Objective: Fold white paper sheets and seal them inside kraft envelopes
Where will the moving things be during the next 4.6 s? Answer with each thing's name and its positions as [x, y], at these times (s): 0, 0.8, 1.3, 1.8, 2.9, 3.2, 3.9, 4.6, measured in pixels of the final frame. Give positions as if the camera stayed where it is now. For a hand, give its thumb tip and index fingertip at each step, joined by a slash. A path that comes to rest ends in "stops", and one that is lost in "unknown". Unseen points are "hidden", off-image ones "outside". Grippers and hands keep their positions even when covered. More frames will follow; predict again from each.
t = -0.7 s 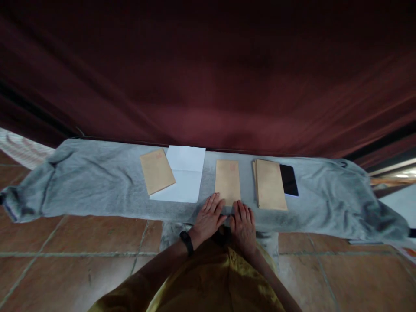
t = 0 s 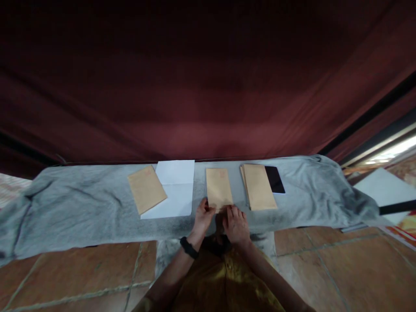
left hand: [214, 208]/[213, 200] [221, 209]/[217, 194] [214, 207]/[216, 198] [235, 194]/[231, 181] [231, 230]/[227, 207] [231, 236]/[229, 210] [231, 236]/[230, 215] [231, 234]/[231, 213]

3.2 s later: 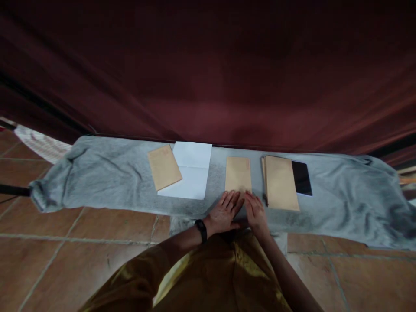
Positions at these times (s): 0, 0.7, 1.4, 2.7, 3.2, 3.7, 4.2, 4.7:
left hand: [243, 228]/[244, 202] [242, 227]/[244, 207] [242, 226]/[246, 205] [248, 187]/[246, 173] [245, 186]/[240, 171] [242, 199]/[239, 182] [242, 228]/[242, 202] [241, 228]/[243, 204]
right hand: [248, 205]/[242, 194] [235, 183]/[235, 173] [241, 181]/[244, 172] [238, 215]/[237, 201] [237, 215]/[237, 201] [239, 217]/[240, 202] [241, 219]/[242, 203] [243, 219]/[246, 203]

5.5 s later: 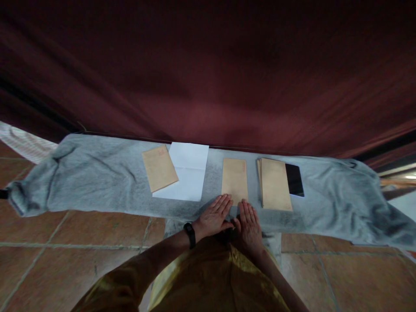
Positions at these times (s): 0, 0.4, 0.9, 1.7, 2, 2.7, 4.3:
kraft envelope: [235, 180] [235, 180] [235, 181] [257, 175] [273, 183] [271, 182] [273, 185]
white paper sheet: [186, 171] [186, 171] [186, 171] [186, 171] [186, 171] [186, 171] [219, 191]
left hand: [234, 228]/[233, 203] [242, 198]/[240, 184] [229, 192]/[226, 183] [255, 193]/[247, 181] [265, 196]/[264, 186] [263, 200]/[264, 187] [200, 218]/[210, 203]
right hand: [236, 220]/[240, 205] [237, 220]/[236, 206] [247, 205]/[248, 194] [280, 201]/[274, 195] [294, 203]/[289, 201] [288, 203]/[286, 196] [240, 205]/[240, 194]

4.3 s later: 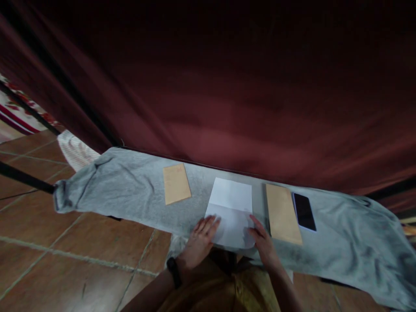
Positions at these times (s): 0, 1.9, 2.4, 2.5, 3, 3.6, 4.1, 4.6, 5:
white paper sheet: [229, 211] [230, 194] [237, 193] [237, 192] [227, 206] stops
left hand: [208, 237]/[221, 222] [219, 195]/[214, 184] [216, 184]/[212, 177] unknown
right hand: [250, 229]/[250, 218] [242, 205]/[246, 196] [245, 199]/[242, 191] [246, 198]/[241, 194] [242, 214]/[243, 202] [232, 214]/[230, 202] [236, 206]/[238, 196] [232, 205]/[234, 194] [236, 207]/[238, 196]

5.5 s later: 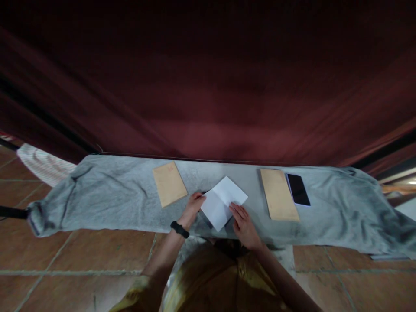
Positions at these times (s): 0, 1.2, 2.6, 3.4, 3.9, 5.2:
white paper sheet: [223, 202] [230, 195] [229, 196] [224, 201] [229, 202] [229, 194]
left hand: [207, 198]/[207, 199] [223, 199]/[226, 190] [226, 207]/[233, 200] [217, 202]/[215, 193] [221, 202]/[221, 192] [217, 186]/[218, 188]
right hand: [237, 221]/[229, 207] [237, 207]/[236, 196] [241, 208]/[235, 200] [236, 207]/[236, 195] [229, 220]/[230, 206] [233, 203]/[229, 194]

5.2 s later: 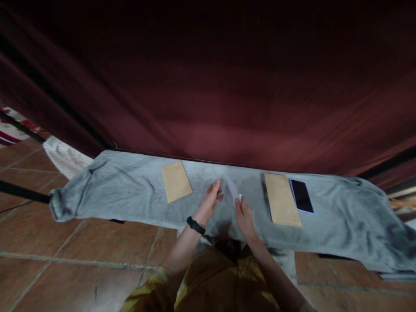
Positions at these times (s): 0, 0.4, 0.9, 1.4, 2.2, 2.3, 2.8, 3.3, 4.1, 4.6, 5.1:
white paper sheet: [233, 193] [227, 205] [222, 207] [223, 207] [225, 207] [227, 208] [237, 203] hidden hidden [227, 206] [225, 205]
kraft envelope: [177, 181] [177, 181] [177, 181] [177, 181] [175, 181] [177, 182] [210, 195] [215, 207] [211, 207] [183, 209] [182, 210]
left hand: [221, 185]/[223, 187] [215, 201]/[218, 191] [234, 212]/[233, 200] [216, 210]/[212, 196] [176, 202]/[182, 198] [181, 203]/[184, 200] [228, 226]/[229, 208] [226, 224]/[234, 200] [218, 223]/[225, 196] [190, 224]/[195, 196] [187, 227]/[193, 198]
right hand: [237, 202]/[232, 194] [242, 204]/[242, 199] [237, 209]/[236, 200] [237, 209]/[236, 202] [242, 210]/[240, 203] [244, 209]/[243, 203] [228, 213]/[224, 208] [240, 211]/[236, 208] [235, 205]/[238, 194] [237, 209]/[242, 203] [238, 204]/[241, 203]

